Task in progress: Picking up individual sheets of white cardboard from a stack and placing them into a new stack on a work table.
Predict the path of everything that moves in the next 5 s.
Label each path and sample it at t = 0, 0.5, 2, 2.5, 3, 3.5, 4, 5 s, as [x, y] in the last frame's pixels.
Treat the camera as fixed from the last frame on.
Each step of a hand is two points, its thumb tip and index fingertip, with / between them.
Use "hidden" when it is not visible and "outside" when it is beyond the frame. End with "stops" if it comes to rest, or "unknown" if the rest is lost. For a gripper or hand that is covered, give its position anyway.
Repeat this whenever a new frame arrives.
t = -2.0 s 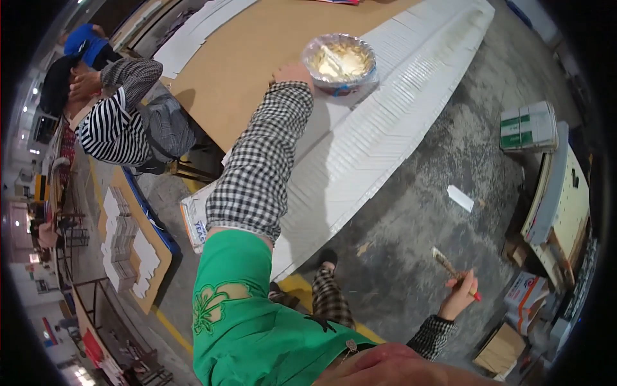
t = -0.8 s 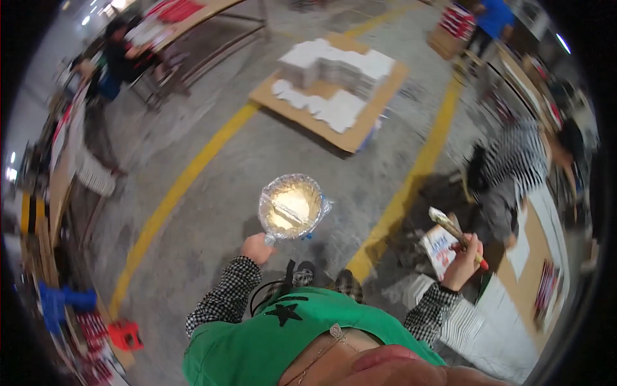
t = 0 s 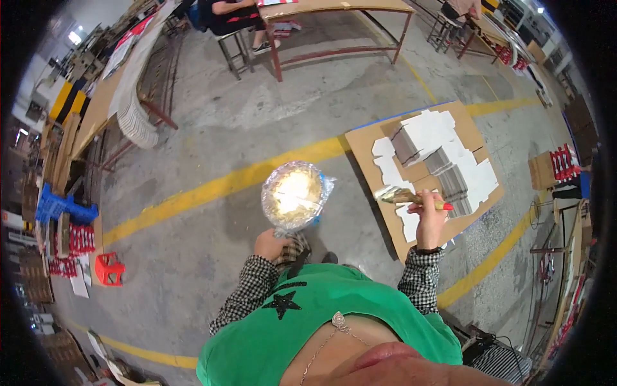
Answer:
plastic-lined glue bowl: [294, 195] [319, 86] outside outside outside outside outside hidden
red-tipped glue brush: [414, 199] [403, 83] [431, 21] outside outside outside outside hidden
stack of white die-cut cardboard sheets: [434, 133] [434, 133] [434, 133] [434, 133] [434, 133] [434, 133] [434, 133] [422, 144]
left hand: [290, 239]/[280, 235] [300, 131]/[295, 130] [355, 16]/[350, 20] [355, 11]/[357, 15] [360, 8]/[362, 13] [357, 0]/[358, 3] outside/[350, 0] [426, 107]/[423, 112]
right hand: [427, 190]/[421, 194] [416, 94]/[414, 99] [438, 29]/[437, 31] outside [373, 7]/[367, 4] [433, 50]/[434, 54] [425, 85]/[423, 90] [394, 124]/[385, 126]

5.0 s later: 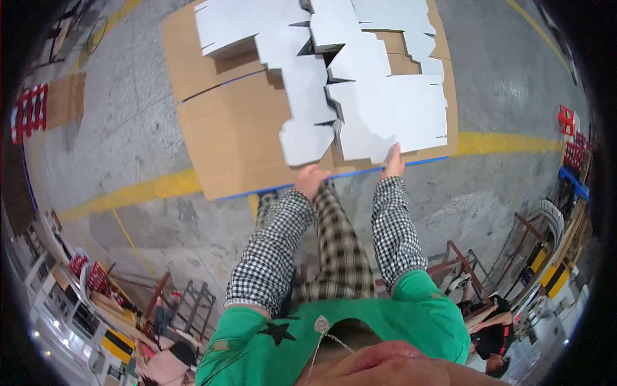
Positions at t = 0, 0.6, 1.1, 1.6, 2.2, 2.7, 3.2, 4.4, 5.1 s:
stack of white die-cut cardboard sheets: [371, 96] [373, 80] [364, 101] [356, 108] [319, 154] [274, 230] [296, 357] [300, 382] [298, 373]
left hand: [327, 170]/[317, 165] [349, 146]/[338, 146] [332, 186]/[326, 185] [281, 71]/[273, 80] [279, 82]/[281, 81] [208, 125]/[214, 122] [273, 289]/[284, 271] [288, 325]/[292, 318] [333, 273]/[322, 244]
right hand: [397, 143]/[393, 145] [395, 147]/[393, 150] [391, 179]/[377, 174] [401, 184]/[385, 183] [355, 222]/[341, 216] [294, 258]/[284, 253] [302, 356]/[302, 348] [305, 373]/[304, 364] [311, 369]/[310, 360]

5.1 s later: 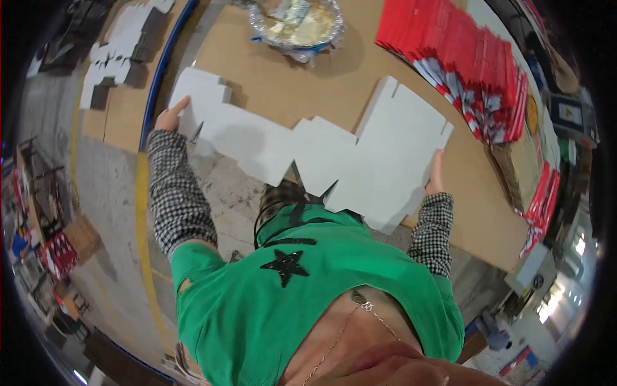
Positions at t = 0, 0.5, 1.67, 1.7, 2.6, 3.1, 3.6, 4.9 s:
stack of white die-cut cardboard sheets: [328, 159] [351, 153] [359, 132] [360, 129] [323, 167] [300, 157] [304, 159] [266, 154]
left hand: [186, 102]/[177, 114] [318, 145]/[329, 110] [284, 122]/[298, 75] [285, 120]/[299, 74] [285, 153]/[291, 133] [167, 121]/[171, 118] [156, 133]/[162, 121] [214, 145]/[207, 124]
right hand: [441, 148]/[434, 149] [457, 165]/[452, 165] [465, 200]/[462, 174] [464, 196]/[461, 170] [431, 150]/[423, 153] [427, 142]/[418, 147] [430, 144]/[432, 152] [194, 50]/[206, 66]

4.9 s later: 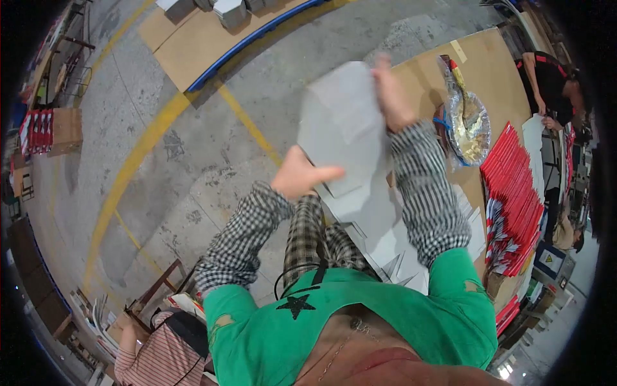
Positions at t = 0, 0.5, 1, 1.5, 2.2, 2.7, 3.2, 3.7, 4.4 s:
stack of white die-cut cardboard sheets: [376, 207] [377, 213] [374, 199] [376, 216] [374, 211] [391, 224] [389, 230] [400, 238] [402, 237]
left hand: [342, 169]/[336, 138] [345, 170]/[339, 147] [337, 145]/[334, 137] [341, 167]/[334, 149] [339, 180]/[330, 164] [324, 145]/[319, 144] [322, 152]/[302, 151] [357, 176]/[345, 164] [338, 151]/[328, 155]
right hand: [373, 64]/[359, 81] [407, 74]/[371, 81] [389, 69]/[367, 80] [410, 86]/[385, 89] [422, 103]/[396, 101] [468, 218]/[469, 220] [462, 229]/[464, 229] [465, 229]/[463, 231] [472, 202]/[465, 208]

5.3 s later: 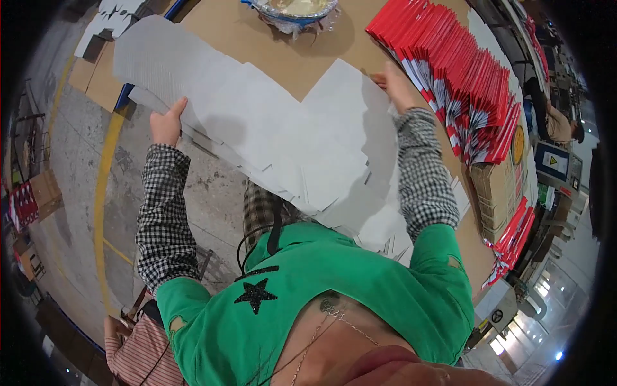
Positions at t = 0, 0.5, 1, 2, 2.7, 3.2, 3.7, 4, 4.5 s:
stack of white die-cut cardboard sheets: [294, 145] [291, 145] [296, 145] [320, 143] [283, 128] [271, 130] [255, 119] [279, 145] [294, 142]
left hand: [184, 97]/[175, 101] [191, 114]/[178, 104] [169, 104]/[172, 108] [189, 102]/[186, 107] [210, 121]/[213, 119] [208, 135]/[205, 127] [209, 134]/[206, 125] [212, 130]/[207, 127] [197, 120]/[189, 112]
right hand: [388, 61]/[374, 75] [451, 96]/[432, 109] [415, 117]/[418, 125] [421, 132]/[421, 134] [299, 35]/[288, 38] [229, 33]/[222, 30] [178, 29]/[177, 27] [215, 64]/[205, 58] [416, 129]/[418, 132]

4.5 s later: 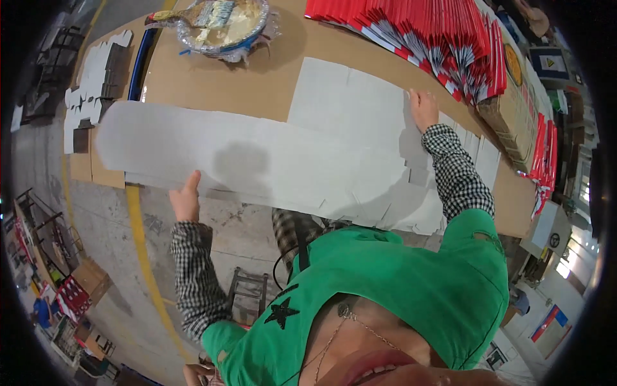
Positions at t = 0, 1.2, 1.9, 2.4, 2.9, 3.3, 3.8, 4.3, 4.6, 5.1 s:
stack of white die-cut cardboard sheets: [299, 159] [309, 167] [313, 156] [315, 157] [309, 161] [312, 159] [314, 151] [321, 150] stops
left hand: [202, 178]/[193, 172] [171, 173]/[175, 167] [185, 167]/[181, 174] [180, 167]/[175, 171] [165, 164]/[176, 167] [165, 170]/[176, 172] [175, 167]/[178, 179] [189, 167]/[186, 173] [179, 163]/[176, 165] [177, 166]/[180, 169]
right hand: [412, 91]/[415, 93] [423, 94]/[424, 97] [433, 99]/[433, 101] [436, 101]/[436, 103] [431, 96]/[431, 99] [412, 85]/[414, 90] [414, 90]/[414, 95] stops

